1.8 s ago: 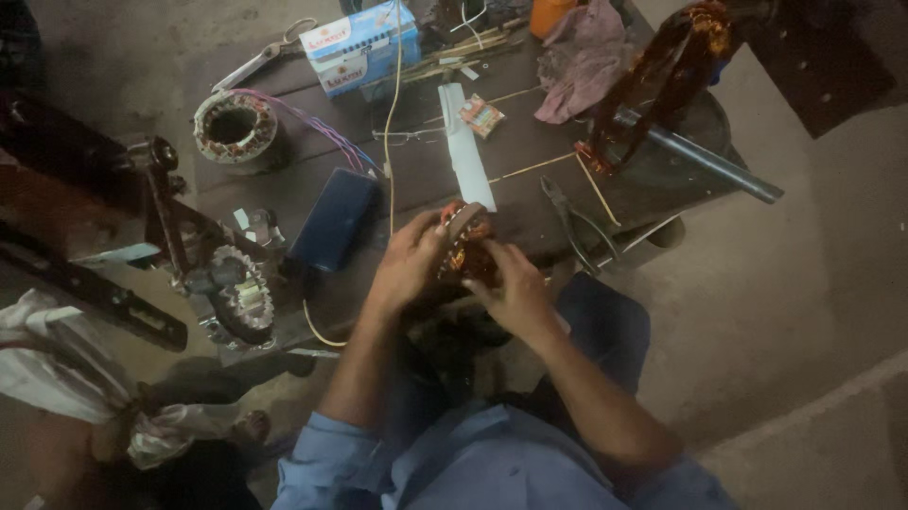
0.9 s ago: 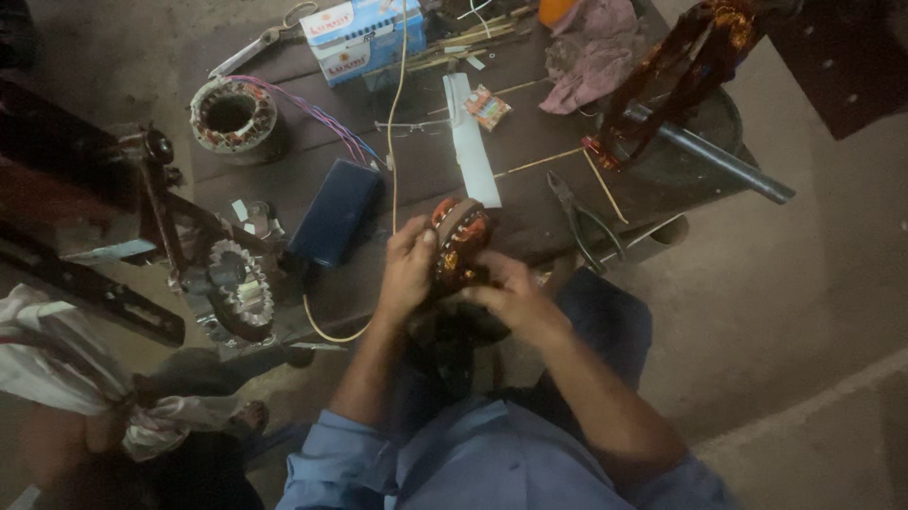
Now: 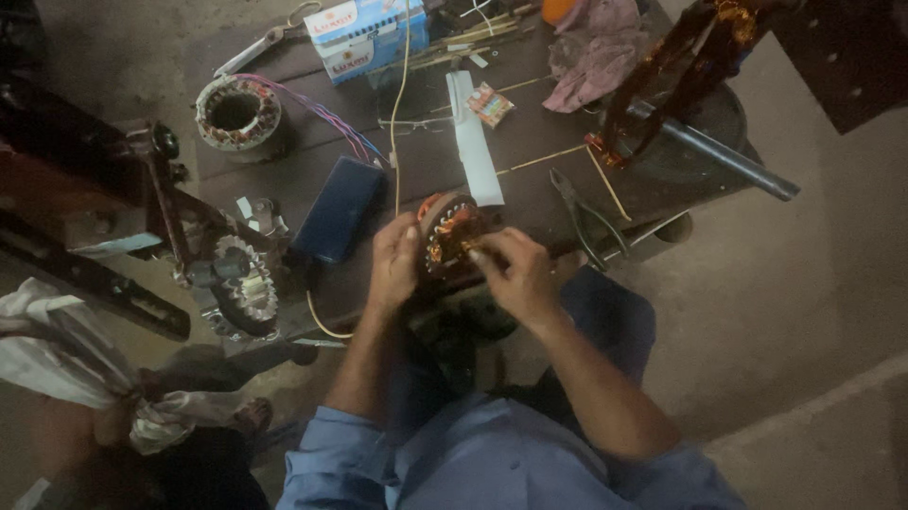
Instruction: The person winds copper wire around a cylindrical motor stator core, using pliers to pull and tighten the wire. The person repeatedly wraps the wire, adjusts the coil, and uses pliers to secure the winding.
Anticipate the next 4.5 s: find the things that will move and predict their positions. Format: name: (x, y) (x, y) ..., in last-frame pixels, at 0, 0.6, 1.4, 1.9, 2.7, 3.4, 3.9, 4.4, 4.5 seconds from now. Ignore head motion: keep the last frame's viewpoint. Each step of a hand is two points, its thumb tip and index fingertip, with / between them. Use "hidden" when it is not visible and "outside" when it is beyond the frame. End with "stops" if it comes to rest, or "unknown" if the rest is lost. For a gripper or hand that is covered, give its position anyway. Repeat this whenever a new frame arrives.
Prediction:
left hand: (416, 220)/(427, 229) (421, 235)/(436, 241) (438, 241)/(452, 243) (441, 247)/(438, 251) (433, 241)/(434, 248) (433, 238)/(444, 225) (439, 247)/(450, 246) (430, 240)/(441, 238) (449, 247)/(447, 247)
right hand: (470, 250)/(475, 242) (484, 250)/(488, 237) (506, 297)/(501, 279) (488, 271)/(485, 259) (483, 275)/(481, 266) (474, 275)/(470, 261) (475, 298)/(465, 285) (462, 317)/(499, 234) (453, 327)/(473, 231)

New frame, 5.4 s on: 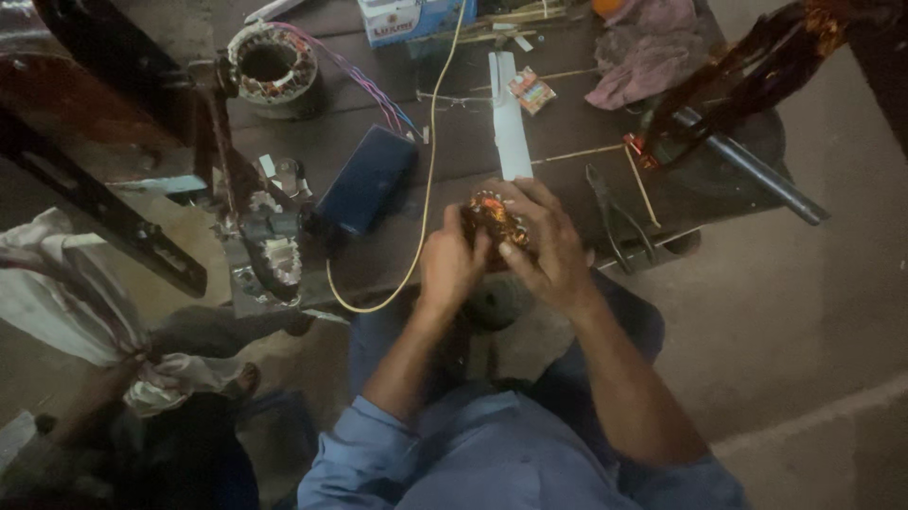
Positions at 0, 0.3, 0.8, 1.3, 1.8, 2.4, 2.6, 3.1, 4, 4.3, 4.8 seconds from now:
left hand: (484, 228)/(463, 211) (488, 228)/(465, 210) (492, 230)/(496, 199) (495, 259)/(497, 229) (484, 258)/(493, 230) (484, 272)/(487, 252) (474, 249)/(479, 235) (486, 233)/(474, 234) (491, 229)/(477, 226) (495, 244)/(484, 241) (504, 241)/(497, 232)
right hand: (505, 243)/(514, 199) (497, 250)/(506, 205) (501, 254)/(508, 207) (502, 247)/(513, 202) (503, 259)/(519, 211) (494, 266)/(514, 222) (491, 267)/(509, 223) (506, 255)/(525, 208) (489, 260)/(517, 211) (488, 255)/(515, 207) (502, 258)/(525, 209)

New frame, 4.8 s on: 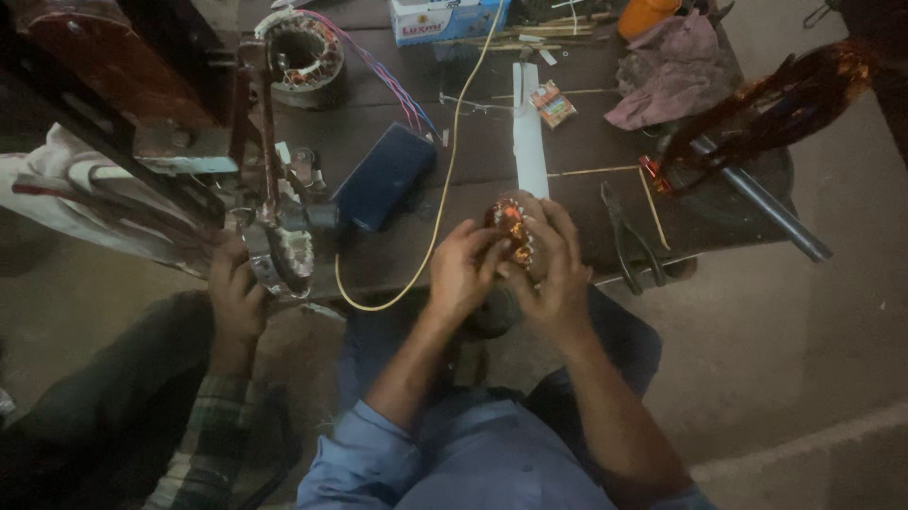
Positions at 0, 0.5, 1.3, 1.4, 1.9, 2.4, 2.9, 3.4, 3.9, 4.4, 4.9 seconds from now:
left hand: (505, 247)/(497, 238) (498, 257)/(504, 252) (509, 274)/(512, 237) (512, 266)/(510, 237) (484, 261)/(498, 221) (513, 231)/(514, 199) (506, 246)/(494, 206) (501, 236)/(498, 213) (505, 227)/(497, 206) (503, 220)/(484, 211) (521, 228)/(499, 219)
right hand: (506, 265)/(533, 218) (499, 272)/(537, 220) (531, 270)/(552, 226) (526, 270)/(545, 224) (486, 275)/(529, 214) (527, 270)/(546, 238) (508, 275)/(512, 264) (533, 272)/(535, 265) (534, 252)/(527, 258) (532, 278)/(532, 266) (520, 284)/(532, 283)

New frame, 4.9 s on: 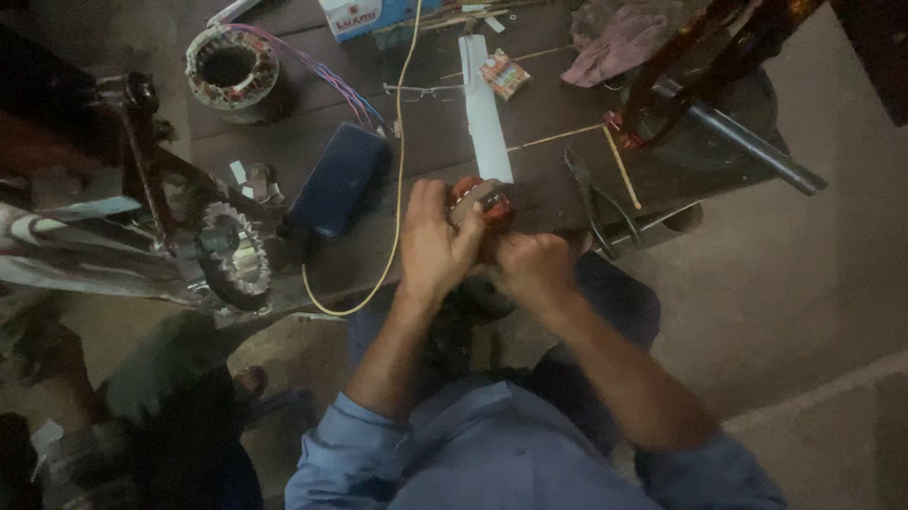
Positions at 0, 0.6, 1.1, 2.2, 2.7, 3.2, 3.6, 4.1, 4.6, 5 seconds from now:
dark-handled pliers: (594, 195) (594, 195) (594, 195) (594, 195) (594, 195) (590, 195) (598, 196) (578, 282) (518, 274) (503, 255)
left hand: (474, 206)/(453, 200) (472, 206)/(450, 201) (456, 202)/(439, 201) (492, 189)/(473, 177) (494, 189)/(468, 181) (477, 189)/(459, 188) (477, 190)/(457, 185) (478, 184)/(471, 187) (486, 193)/(469, 184) (487, 196)/(467, 194)
right hand: (493, 261)/(504, 259) (484, 249)/(484, 232) (522, 236)/(532, 229) (493, 249)/(502, 241) (498, 254)/(497, 246) (580, 224)/(611, 208) (596, 226)/(619, 209) (558, 313)/(550, 264) (523, 300)/(533, 275) (503, 271)/(516, 263)

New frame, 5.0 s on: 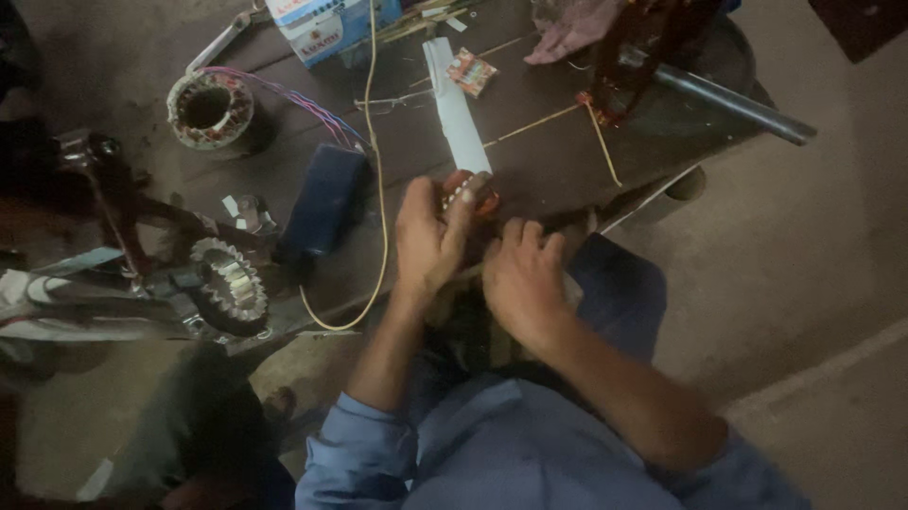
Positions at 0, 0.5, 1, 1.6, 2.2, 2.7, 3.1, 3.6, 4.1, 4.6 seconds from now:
dark-handled pliers: (494, 248) (500, 250) (507, 253) (507, 253) (503, 244) (498, 248) (511, 250) (500, 251) (513, 253) (503, 253)
left hand: (464, 191)/(447, 193) (470, 188)/(451, 203) (493, 181)/(466, 182) (482, 175)/(464, 193) (442, 160)/(452, 172) (448, 163)/(451, 186) (450, 164)/(452, 196) (452, 163)/(455, 176) (447, 167)/(456, 183) (420, 157)/(437, 171)
right hand: (497, 263)/(509, 254) (489, 266)/(503, 268) (495, 271)/(503, 262) (496, 261)/(512, 256) (497, 265)/(507, 251) (522, 278)/(519, 254) (500, 277)/(516, 245) (518, 281)/(523, 262) (505, 281)/(501, 266) (505, 285)/(508, 275)

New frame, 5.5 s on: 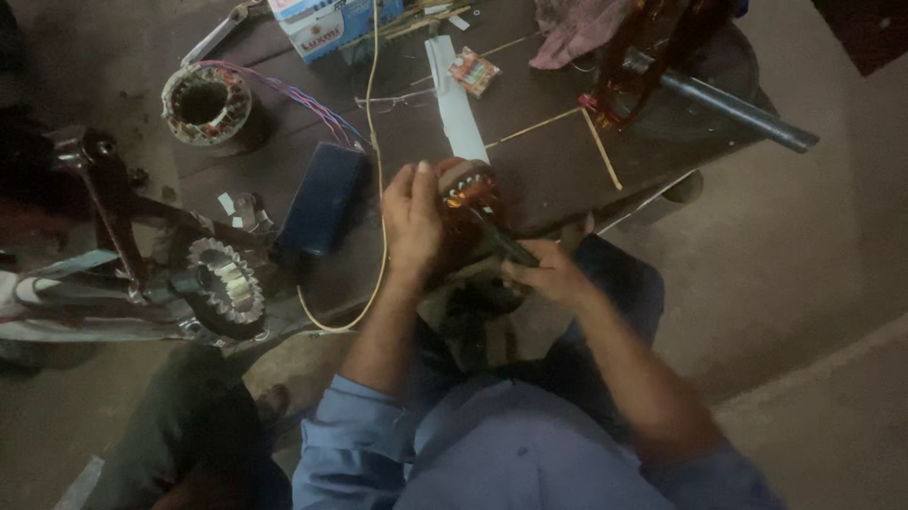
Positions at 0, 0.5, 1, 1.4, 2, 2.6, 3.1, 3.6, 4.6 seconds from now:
small stator with copper windings: (464, 190) (484, 197) (469, 190) (464, 190) (469, 190) (483, 194) (482, 192) (473, 186) (475, 182)
dark-handled pliers: (504, 241) (504, 253) (505, 244) (551, 258) (569, 151) stops
left hand: (424, 163)/(441, 176) (454, 170)/(455, 188) (431, 158)/(447, 181) (424, 156)/(438, 180) (433, 158)/(439, 176) (454, 161)/(454, 182) (450, 157)/(449, 177) (436, 150)/(442, 169) (443, 142)/(446, 167)
right hand: (495, 264)/(495, 269) (521, 274)/(520, 251) (495, 267)/(502, 272) (564, 287)/(563, 259) (478, 223)/(501, 213) (487, 271)/(508, 234) (494, 240)/(508, 245) (537, 220)/(523, 226) (496, 247)/(499, 227)

